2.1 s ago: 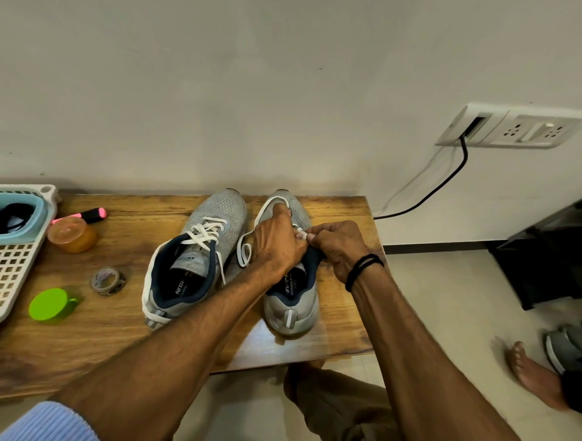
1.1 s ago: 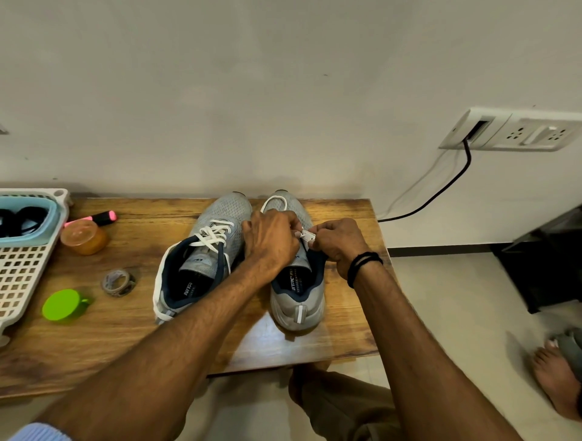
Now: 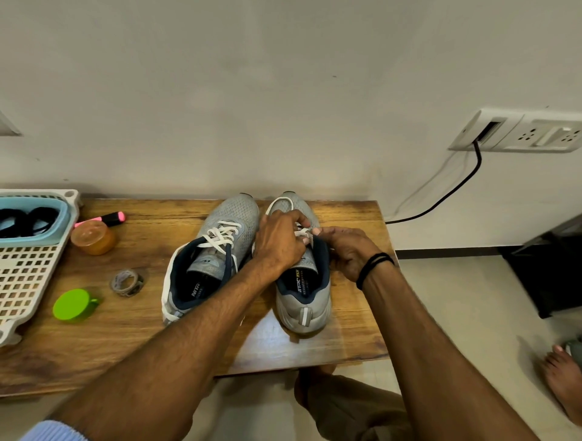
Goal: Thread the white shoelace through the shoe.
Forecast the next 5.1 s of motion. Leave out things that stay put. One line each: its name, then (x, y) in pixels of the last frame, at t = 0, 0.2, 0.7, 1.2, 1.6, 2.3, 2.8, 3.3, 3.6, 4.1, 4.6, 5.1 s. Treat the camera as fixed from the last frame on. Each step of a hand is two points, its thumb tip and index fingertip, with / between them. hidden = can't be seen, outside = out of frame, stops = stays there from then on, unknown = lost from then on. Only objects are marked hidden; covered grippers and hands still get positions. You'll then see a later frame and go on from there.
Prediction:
white shoelace: (305, 234) (304, 234) (313, 235) (324, 230) (302, 232) (310, 228) (294, 225) (285, 235) (284, 235) (290, 228) (291, 235) (290, 233)
left hand: (309, 240)/(309, 224) (302, 244)/(302, 220) (299, 246)/(275, 198) (288, 242)/(265, 206) (286, 235)/(274, 221) (295, 231)/(279, 229) (286, 242)/(275, 246) (270, 244)/(276, 237) (274, 242)/(278, 238) (270, 236)/(272, 234) (276, 233)/(280, 240) (274, 229)/(279, 237)
right hand: (309, 235)/(311, 237) (309, 232)/(310, 240) (327, 224)/(335, 237) (415, 196)/(416, 202) (312, 232)/(321, 238) (345, 227)/(353, 224) (300, 211)/(296, 213) (294, 230)/(288, 228) (288, 233)/(285, 234) (292, 228)/(292, 239) (290, 235)/(287, 233) (298, 231)/(296, 241)

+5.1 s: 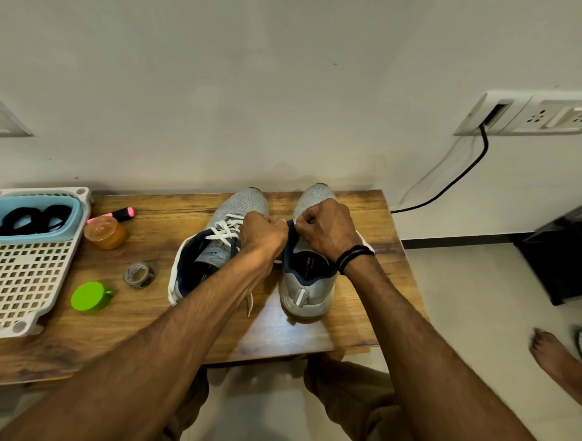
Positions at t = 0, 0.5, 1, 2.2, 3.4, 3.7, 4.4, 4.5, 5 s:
grey sneaker with navy lining: (309, 253) (311, 254) (315, 254) (319, 248) (318, 240) (315, 240) stops
white shoelace: (295, 224) (300, 220) (305, 224) (311, 218) (298, 208) (300, 211) (310, 213) stops
left hand: (279, 220)/(284, 228) (279, 221)/(280, 230) (287, 217)/(287, 225) (293, 224)/(295, 231) (253, 180)/(262, 170) (283, 195)/(280, 207) (312, 225)/(296, 220) (305, 223)/(294, 230) (301, 212)/(293, 229)
right hand: (302, 221)/(300, 231) (304, 224)/(301, 232) (309, 221)/(309, 222) (298, 245)/(311, 238) (306, 223)/(319, 236) (300, 229)/(311, 239) (322, 219)/(340, 222) (326, 216)/(339, 225) (330, 213)/(341, 224)

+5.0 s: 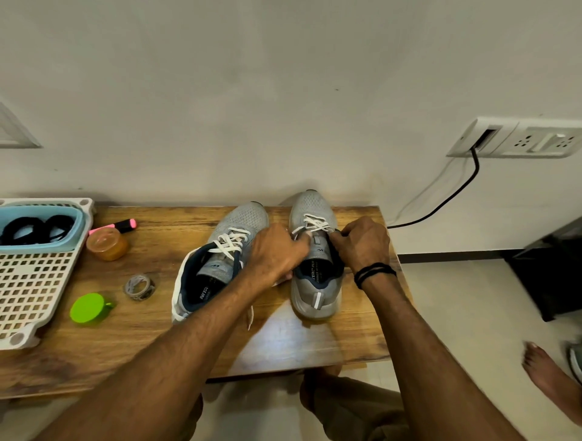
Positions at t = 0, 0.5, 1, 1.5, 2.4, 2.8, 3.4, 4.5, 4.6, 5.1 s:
white shoelace: (311, 225) (311, 223) (302, 224) (299, 222) (318, 222) (324, 228) (328, 231) (322, 229) stops
left hand: (303, 227)/(295, 244) (294, 230)/(290, 225) (298, 203)/(307, 191) (268, 211)/(262, 217) (322, 217)/(318, 211) (321, 226)/(320, 220) (327, 228)/(328, 224) (322, 228)/(323, 234) (320, 229)/(319, 237) (320, 234)/(315, 251)
right hand: (330, 229)/(341, 239) (328, 230)/(340, 238) (325, 191)/(315, 201) (347, 197)/(343, 206) (331, 209)/(333, 215) (341, 236)/(340, 239) (342, 239)/(340, 238) (337, 235)/(330, 236) (337, 236)/(330, 236) (330, 233)/(324, 230)

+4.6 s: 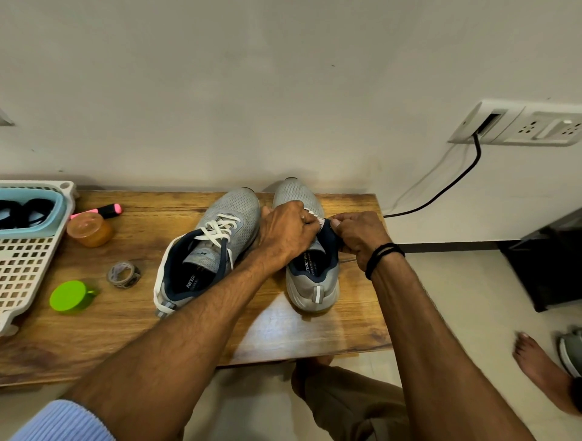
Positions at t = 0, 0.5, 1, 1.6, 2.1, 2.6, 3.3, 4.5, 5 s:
left hand: (314, 217)/(313, 224) (313, 221)/(308, 239) (316, 219)/(315, 215) (314, 224)/(312, 227) (314, 225)/(310, 230) (312, 226)/(313, 233) (310, 231)/(311, 219) (290, 231)/(281, 208) (295, 228)/(283, 213)
right hand: (331, 224)/(323, 224) (324, 221)/(318, 217) (327, 232)/(319, 223) (330, 228)/(322, 218) (326, 230)/(319, 229) (322, 230)/(312, 218) (318, 216)/(316, 223) (420, 186)/(409, 196) (384, 196)/(383, 183)

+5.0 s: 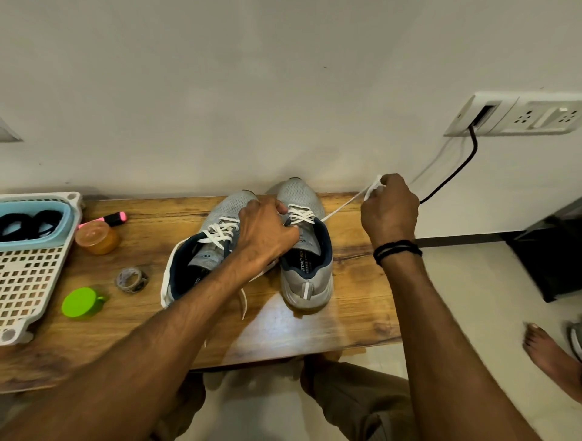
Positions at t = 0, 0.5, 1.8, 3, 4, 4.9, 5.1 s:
grey sneaker with navy lining: (304, 245) (302, 247) (300, 253) (298, 256) (298, 255) (303, 256) (303, 255)
white shoelace: (313, 216) (302, 223) (291, 235) (297, 238) (291, 231) (304, 229) (304, 229)
left hand: (296, 227)/(283, 214) (295, 235)/(285, 228) (272, 232)/(273, 235) (274, 233)/(281, 234) (268, 234)/(273, 239) (281, 228)/(278, 242) (278, 232)/(280, 244)
right hand: (381, 192)/(380, 180) (340, 151)/(344, 117) (296, 218)/(294, 216) (293, 226)/(296, 232) (289, 224)/(286, 237) (315, 238)/(318, 230) (313, 246)/(337, 221)

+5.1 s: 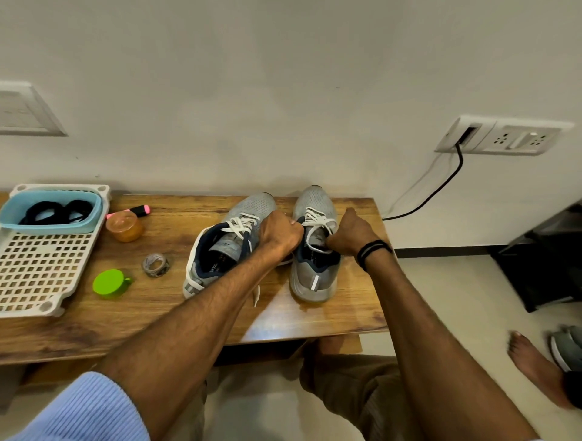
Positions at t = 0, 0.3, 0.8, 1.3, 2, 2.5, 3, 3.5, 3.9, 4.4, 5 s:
grey sneaker with navy lining: (315, 245) (318, 243) (316, 244) (321, 242) (325, 244) stops
white shoelace: (316, 223) (320, 224) (318, 224) (315, 220) (304, 225) (313, 221) (309, 212) (320, 212) (320, 212) (336, 213) (333, 226)
left hand: (291, 225)/(294, 235) (286, 215)/(291, 223) (303, 220)/(301, 230) (267, 204)/(276, 209) (250, 189)/(249, 197) (300, 232)/(300, 227) (304, 191)/(318, 185) (319, 201)/(322, 191) (315, 198)/(307, 191) (338, 205)/(336, 204) (336, 224)/(337, 221)
right hand: (323, 239)/(343, 218) (333, 243)/(344, 236) (321, 236)/(331, 236) (350, 227)/(352, 236) (347, 223)/(355, 229) (339, 226)/(348, 233) (317, 190)/(314, 195) (344, 189)/(339, 197) (342, 204)/(339, 200) (338, 211)/(345, 217) (351, 233)/(349, 230)

